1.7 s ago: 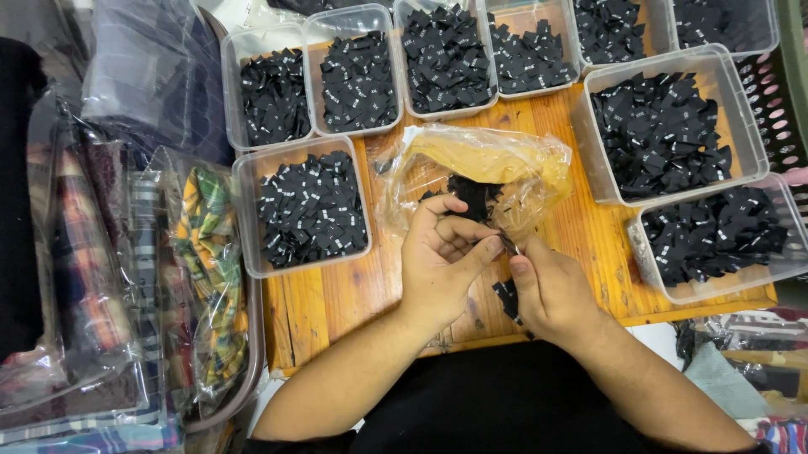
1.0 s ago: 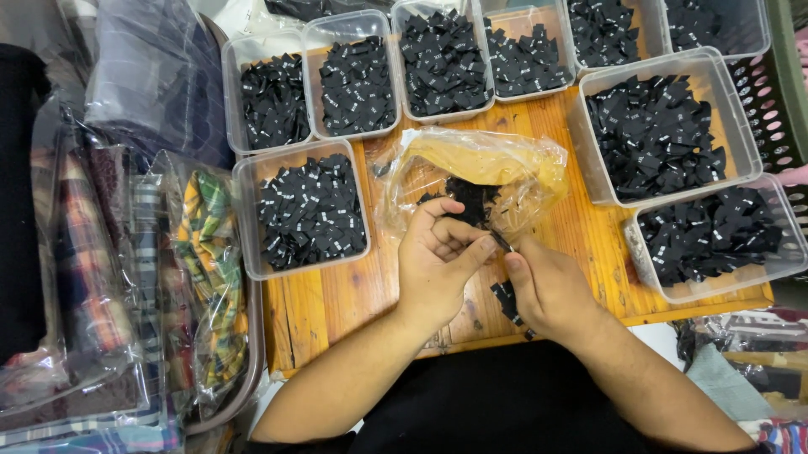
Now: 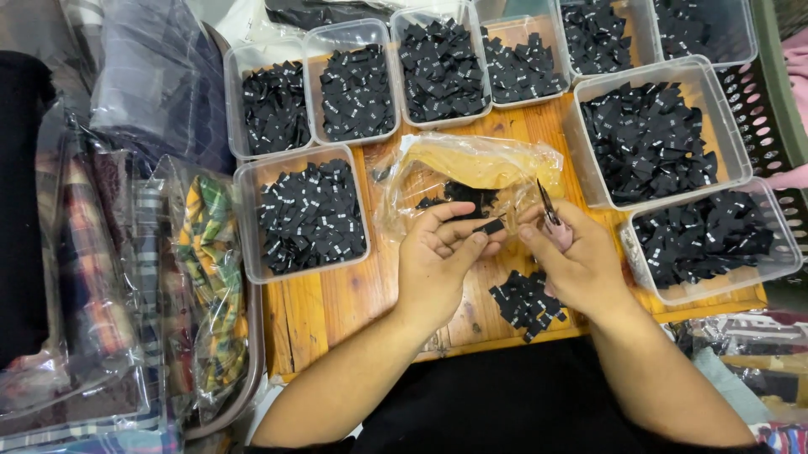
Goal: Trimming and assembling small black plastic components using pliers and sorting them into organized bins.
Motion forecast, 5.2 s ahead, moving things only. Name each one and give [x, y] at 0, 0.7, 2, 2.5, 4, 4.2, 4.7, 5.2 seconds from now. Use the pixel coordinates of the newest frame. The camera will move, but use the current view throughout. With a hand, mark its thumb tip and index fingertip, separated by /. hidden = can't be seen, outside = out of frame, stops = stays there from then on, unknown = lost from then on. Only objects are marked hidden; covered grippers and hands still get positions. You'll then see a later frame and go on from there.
pink-handled thread snips: [554, 222] [535, 215] [546, 131] [534, 253] [558, 241] [544, 238] [515, 246] [510, 246]
left hand: [481, 237]/[472, 208] [472, 247]/[474, 210] [486, 262]/[456, 271] [453, 233]/[455, 217] [500, 244]/[502, 229] [488, 234]/[492, 225] stops
right hand: [524, 229]/[520, 220] [504, 221]/[503, 220] [515, 137]/[522, 144] [529, 267]/[538, 257] [518, 244]/[514, 231] [554, 238]/[524, 248] [515, 255]/[517, 258] [508, 252]/[509, 258]

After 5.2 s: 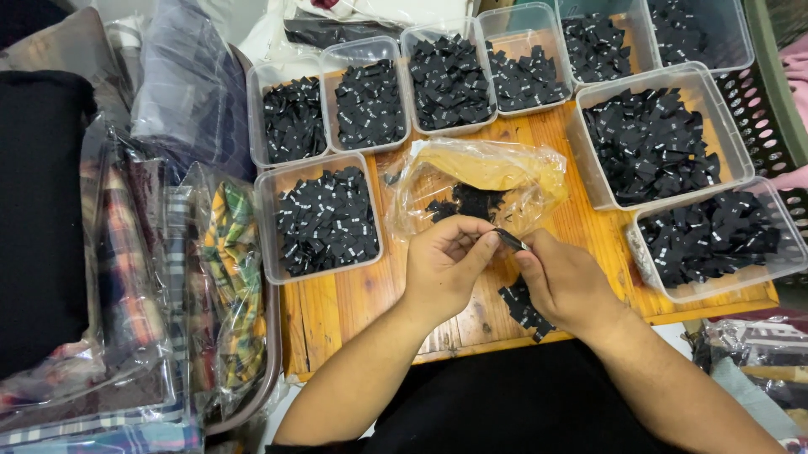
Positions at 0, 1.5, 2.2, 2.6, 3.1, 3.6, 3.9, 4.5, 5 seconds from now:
pink-handled thread snips: [520, 246] [523, 254] [551, 246] [552, 247] [520, 249] [517, 250] [514, 250] stops
left hand: [500, 233]/[501, 228] [508, 249]/[507, 253] [503, 244]/[505, 229] [493, 241]/[492, 227] [491, 237]/[483, 222] [495, 242]/[473, 205] [494, 239]/[471, 209] [499, 243]/[476, 213] [495, 241]/[473, 216]
right hand: [517, 251]/[519, 258] [529, 259]/[531, 268] [548, 256]/[539, 258] [539, 259]/[530, 252] [525, 252]/[513, 263] [518, 253]/[512, 262] [517, 251]/[514, 265] stops

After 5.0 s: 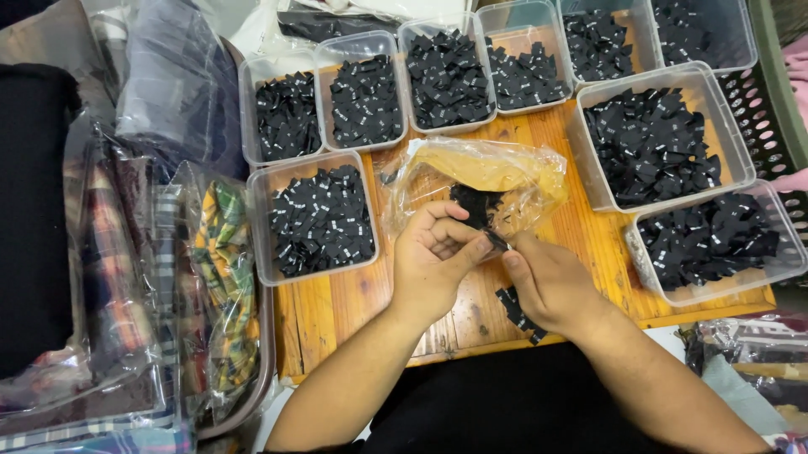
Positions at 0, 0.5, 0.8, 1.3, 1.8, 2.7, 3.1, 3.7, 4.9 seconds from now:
pink-handled thread snips: [504, 246] [490, 237] [510, 226] [546, 270] [519, 281] [577, 254] [581, 260] [577, 259] [524, 264]
small black label: [486, 232] [475, 231] [464, 220] [446, 216] hidden hidden hidden hidden hidden
small black label: hidden hidden hidden hidden hidden [534, 262] [532, 265] [524, 255] [508, 252]
left hand: [489, 241]/[467, 216] [474, 236]/[458, 209] [459, 225]/[450, 204] [431, 220]/[428, 196] [339, 234]/[338, 215] [538, 276]/[532, 249] [531, 272]/[525, 249] [520, 259]/[514, 241] [504, 254]/[510, 250]
right hand: [513, 252]/[511, 268] [500, 242]/[504, 266] [522, 236]/[521, 258] [528, 279]/[533, 264] [514, 292]/[512, 276] [541, 254]/[538, 254] [548, 260]/[544, 252] [543, 262]/[542, 251] [528, 270]/[523, 277]

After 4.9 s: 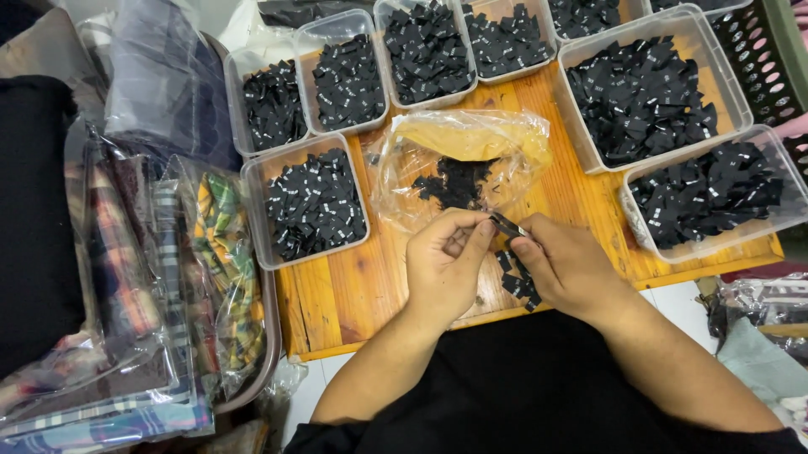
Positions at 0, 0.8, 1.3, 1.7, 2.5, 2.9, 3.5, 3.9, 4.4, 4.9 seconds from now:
pink-handled thread snips: [516, 232] [516, 234] [511, 232] [508, 233] [504, 214] [510, 214] [517, 208] [519, 209] [507, 216] [527, 216]
small black label: [492, 218] [495, 223] [491, 223] [485, 223] [476, 207] [477, 208] [467, 215] [468, 207] [470, 208] [478, 211]
left hand: [489, 220]/[494, 216] [495, 225]/[501, 225] [488, 223]/[496, 225] [485, 223]/[491, 228] [469, 213]/[475, 206] [469, 212]/[473, 198] [475, 220]/[469, 205] [470, 216]/[452, 193] [465, 211]/[463, 196] [468, 215]/[466, 198]
right hand: [520, 237]/[517, 245] [518, 240]/[521, 253] [514, 237]/[520, 253] [511, 238]/[521, 253] [512, 215]/[521, 245] [518, 217]/[517, 242] [531, 208]/[524, 245] [530, 210]/[525, 246] [521, 217]/[512, 246] [501, 219]/[496, 206]

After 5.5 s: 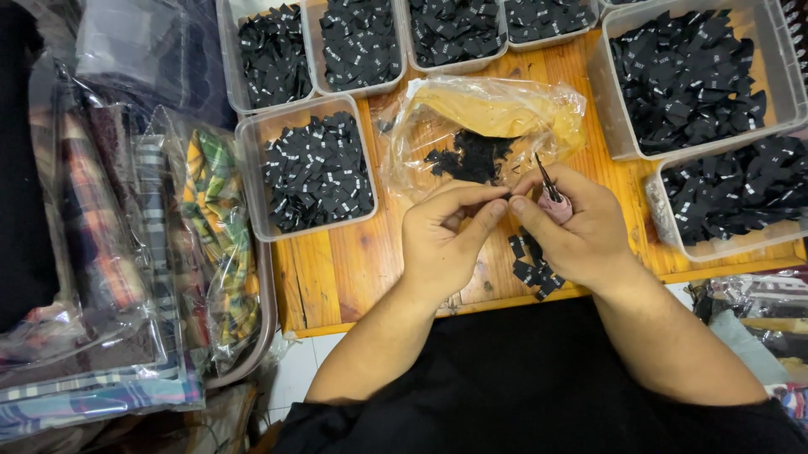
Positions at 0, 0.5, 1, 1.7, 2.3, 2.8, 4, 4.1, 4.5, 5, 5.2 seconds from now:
pink-handled thread snips: [553, 197] [546, 190] [549, 190] [510, 204] [508, 205] [505, 203] [492, 186] [494, 183] [509, 177] [512, 178] [519, 175]
small black label: [508, 197] [504, 199] [504, 192] [491, 189] [492, 193] [490, 193] [480, 185] [477, 181] [465, 177] stops
left hand: [505, 200]/[505, 182] [497, 199]/[500, 188] [497, 194]/[498, 182] [489, 192]/[489, 182] [491, 194]/[489, 184] [488, 193]/[486, 184] [474, 184]/[475, 178] [471, 182]/[473, 175] [447, 177]/[467, 165] [437, 178]/[469, 163] [440, 179]/[470, 164]
right hand: [514, 194]/[513, 186] [512, 197]/[508, 196] [517, 194]/[510, 188] [510, 213]/[507, 218] [515, 211]/[509, 224] [511, 210]/[506, 224] [501, 190]/[508, 222] [507, 188]/[510, 219] [529, 179]/[523, 218] [530, 182]/[525, 220] [536, 183]/[529, 218]

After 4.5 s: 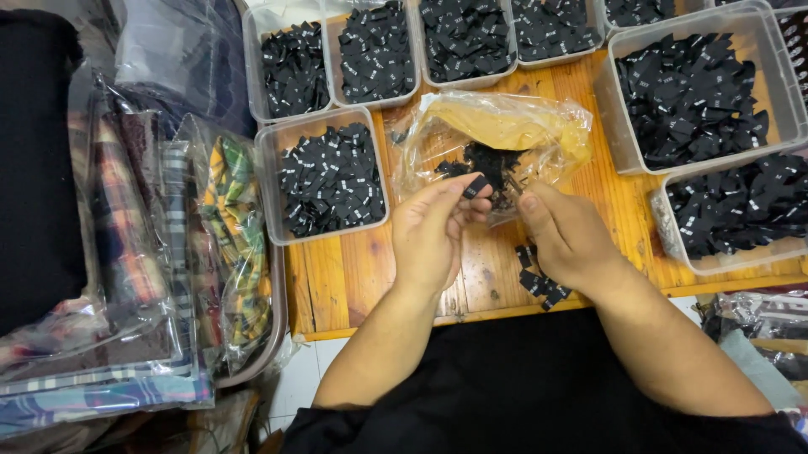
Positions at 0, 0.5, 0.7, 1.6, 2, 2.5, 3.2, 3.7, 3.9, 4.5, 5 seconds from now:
pink-handled thread snips: [516, 188] [519, 189] [526, 187] [544, 238] [545, 236] [581, 231] [595, 204] [573, 191] [571, 184] [563, 185] [522, 194]
small black label: hidden hidden hidden [486, 259] [486, 259] [487, 256] [514, 180] [507, 191] [505, 191] [506, 177] [502, 178]
left hand: [457, 186]/[477, 176] [447, 187]/[478, 174] [450, 189]/[479, 175] [345, 180]/[341, 156] [410, 212]/[419, 208] [494, 277]/[493, 269] [505, 183]/[512, 172] [502, 180]/[510, 172] [497, 177]/[509, 171] [499, 179]/[504, 172] [498, 174]/[502, 164]
right hand: [536, 191]/[530, 228] [537, 193]/[532, 230] [543, 194]/[536, 229] [548, 245]/[547, 243] [550, 247]/[546, 240] [575, 236]/[561, 223] [555, 189]/[546, 177] [523, 182]/[524, 168] [524, 182]/[523, 172] [531, 185]/[522, 174] [527, 202]/[519, 213]

